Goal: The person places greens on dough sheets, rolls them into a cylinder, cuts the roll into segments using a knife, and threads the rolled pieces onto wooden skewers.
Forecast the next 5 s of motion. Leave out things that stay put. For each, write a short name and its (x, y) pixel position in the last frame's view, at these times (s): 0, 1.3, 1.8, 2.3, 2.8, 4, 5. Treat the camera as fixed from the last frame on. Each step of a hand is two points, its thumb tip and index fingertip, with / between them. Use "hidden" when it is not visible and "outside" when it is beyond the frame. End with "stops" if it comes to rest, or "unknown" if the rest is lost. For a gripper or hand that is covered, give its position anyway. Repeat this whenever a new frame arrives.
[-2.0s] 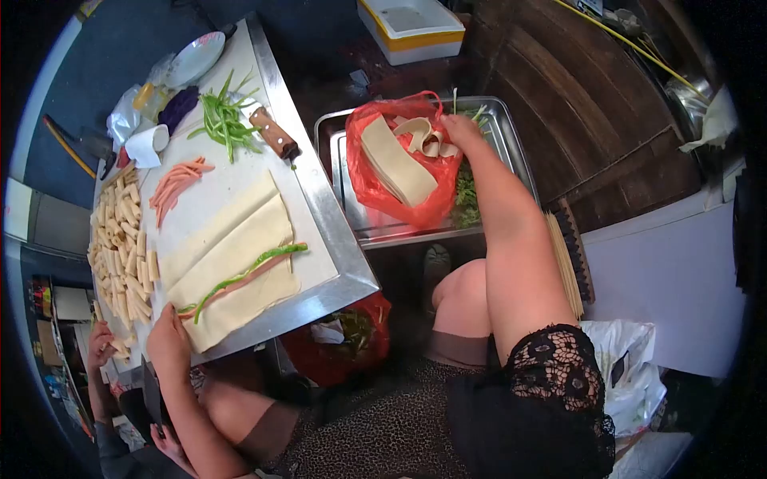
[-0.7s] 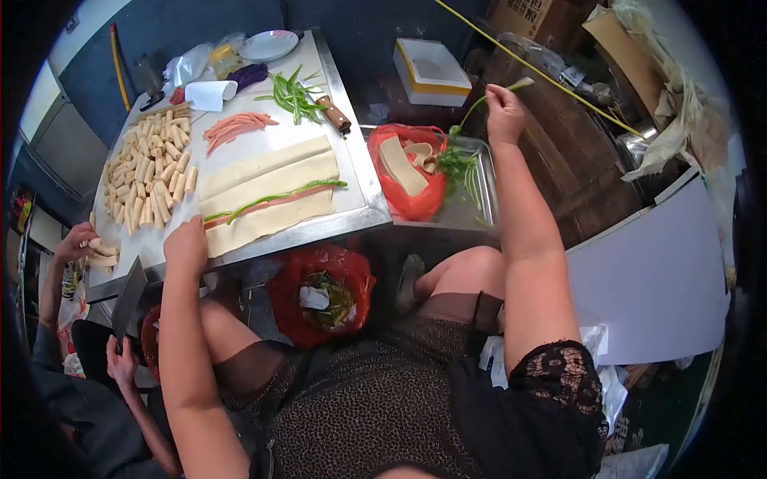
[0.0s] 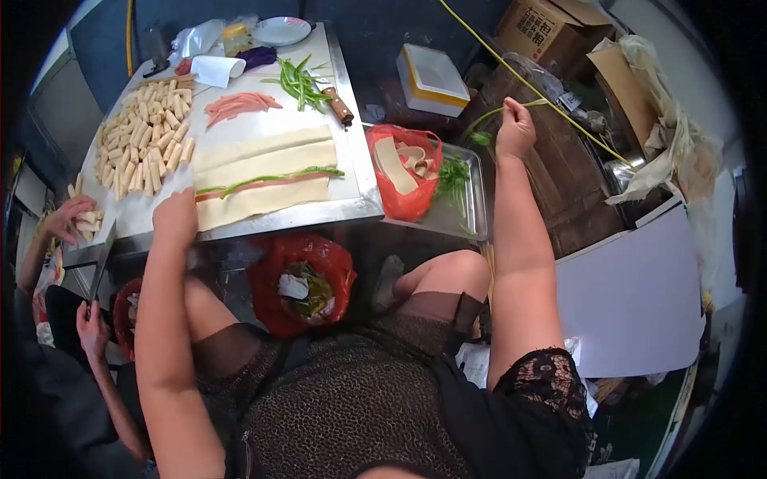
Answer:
leafy cilantro sprig: (489, 116) (502, 149) (471, 166) hidden hidden (408, 201) (230, 177)
left hand: (187, 198)/(186, 199) (190, 202)/(188, 204) (190, 199)/(188, 202) (322, 213)/(325, 189) (405, 237)/(408, 235) (359, 324)/(386, 297) (205, 184)/(204, 187)
right hand: (505, 102)/(505, 98) (512, 149)/(521, 137) (478, 167)/(478, 151) (413, 218)/(404, 202) (424, 226)/(418, 226) (436, 206)/(418, 188) (277, 158)/(280, 158)

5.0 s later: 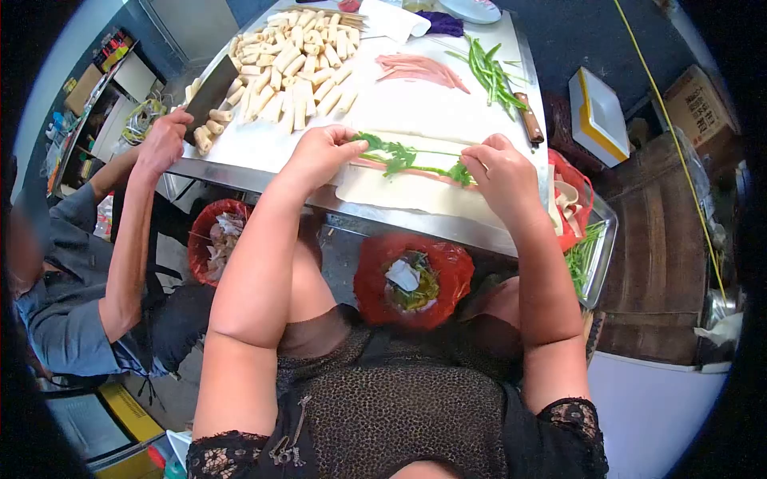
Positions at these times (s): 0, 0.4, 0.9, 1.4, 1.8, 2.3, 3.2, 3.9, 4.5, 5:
leafy cilantro sprig: (401, 154) (436, 160) (452, 171) (453, 170) (455, 172) (452, 170) (453, 174) (444, 166) hidden hidden
pale dough sheet: (413, 180) (413, 180) (413, 180) (413, 180) (413, 180) (413, 180) (447, 178) (455, 163) (452, 161) (446, 158)
left hand: (365, 148)/(361, 149) (418, 167)/(416, 124) (444, 210)/(438, 158) (442, 206)/(437, 158) (445, 207)/(438, 159) (445, 205)/(438, 158) (449, 217)/(442, 164) (416, 170)/(448, 146) (420, 160)/(432, 131) (416, 169)/(420, 163)
right hand: (468, 159)/(469, 159) (464, 163)/(464, 161) (521, 188)/(519, 185) (522, 185)/(521, 186) (518, 181)/(520, 183) (603, 197)/(602, 192) (470, 198)/(469, 191) (492, 180)/(481, 158) (489, 171)/(490, 149) (480, 179)/(468, 162)

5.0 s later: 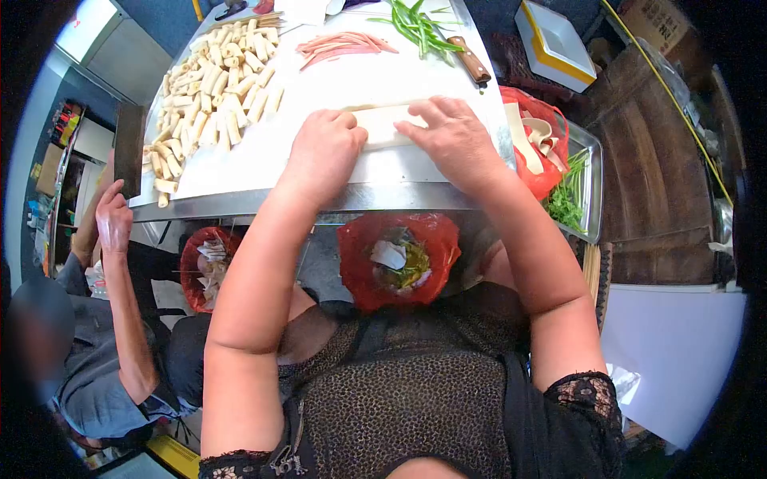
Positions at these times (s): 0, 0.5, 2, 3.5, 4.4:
pale dough sheet: (383, 126) (387, 136) (379, 140) (382, 118) (384, 100)
left hand: (352, 146)/(356, 139) (348, 161)/(361, 139) (341, 161)/(337, 154) (353, 122)/(326, 90) (349, 119)/(348, 94)
right hand: (421, 137)/(404, 123) (418, 157)/(409, 141) (422, 150)/(419, 141) (415, 112)/(427, 78) (422, 109)/(417, 87)

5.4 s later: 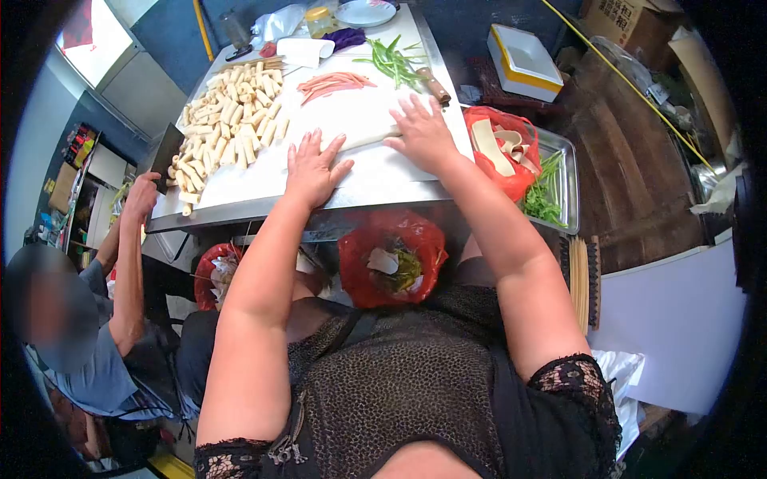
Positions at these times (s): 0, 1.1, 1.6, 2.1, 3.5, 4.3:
pale dough sheet: (363, 138) (350, 136) (344, 140) hidden (336, 141) (347, 139)
wooden-handled knife: (425, 78) (453, 84) (414, 138) (403, 150) (369, 176) (369, 174)
right hand: (385, 140)/(393, 108) (456, 108)/(456, 112) (410, 197)/(409, 170) (400, 199)/(410, 147) (367, 186)/(363, 187) (363, 193)/(372, 168)

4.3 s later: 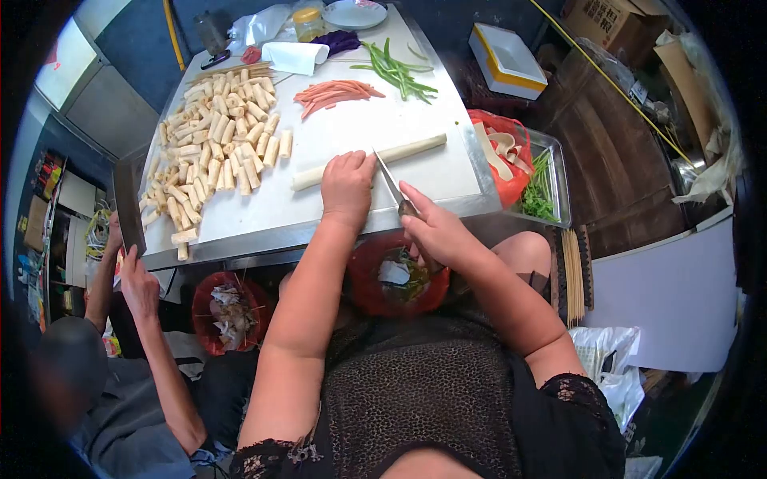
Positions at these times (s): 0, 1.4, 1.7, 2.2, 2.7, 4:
wooden-handled knife: (399, 196) (436, 183) (437, 181) (436, 181) (432, 173) (445, 161)
left hand: (371, 171)/(373, 158) (373, 178)/(386, 155) (372, 178)/(387, 154) (382, 169)/(391, 151) (415, 167)/(423, 146) (412, 167)/(425, 142)
right hand: (403, 220)/(402, 191) (447, 200)/(436, 173) (447, 199)/(436, 172) (445, 199)/(434, 172) (444, 190)/(432, 165) (459, 177)/(444, 155)

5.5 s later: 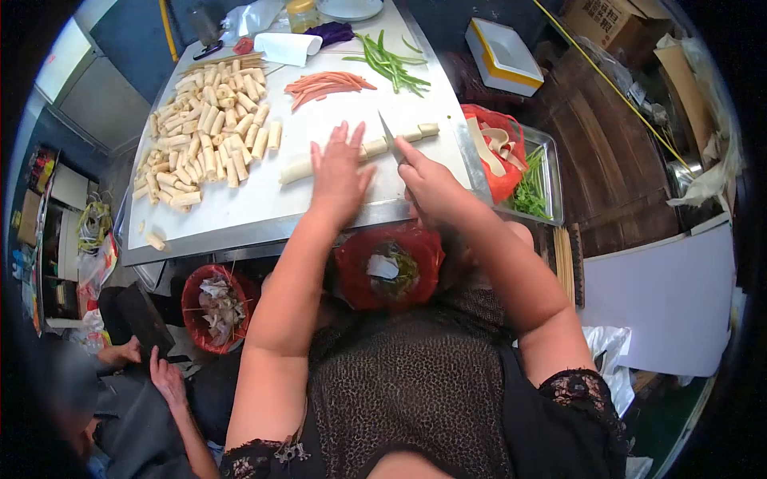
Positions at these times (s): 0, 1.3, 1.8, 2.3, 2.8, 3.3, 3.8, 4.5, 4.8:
wooden-handled knife: (397, 151) (330, 183) (357, 183) (358, 186) (351, 171) (320, 196) (313, 193) (435, 135) (455, 121)
left hand: (365, 163)/(366, 130) (315, 178)/(320, 160) (314, 176)/(320, 158) (339, 177)/(337, 156) (338, 178)/(338, 157) (304, 195)/(266, 146) (300, 181)/(300, 164) (298, 184)/(295, 164) (297, 187)/(287, 157)
right hand: (404, 170)/(398, 144) (331, 198)/(333, 172) (359, 203)/(361, 171) (362, 205)/(361, 176) (356, 185)/(354, 158) (326, 216)/(323, 184) (316, 211)/(318, 181) (434, 155)/(436, 144) (461, 144)/(463, 125)

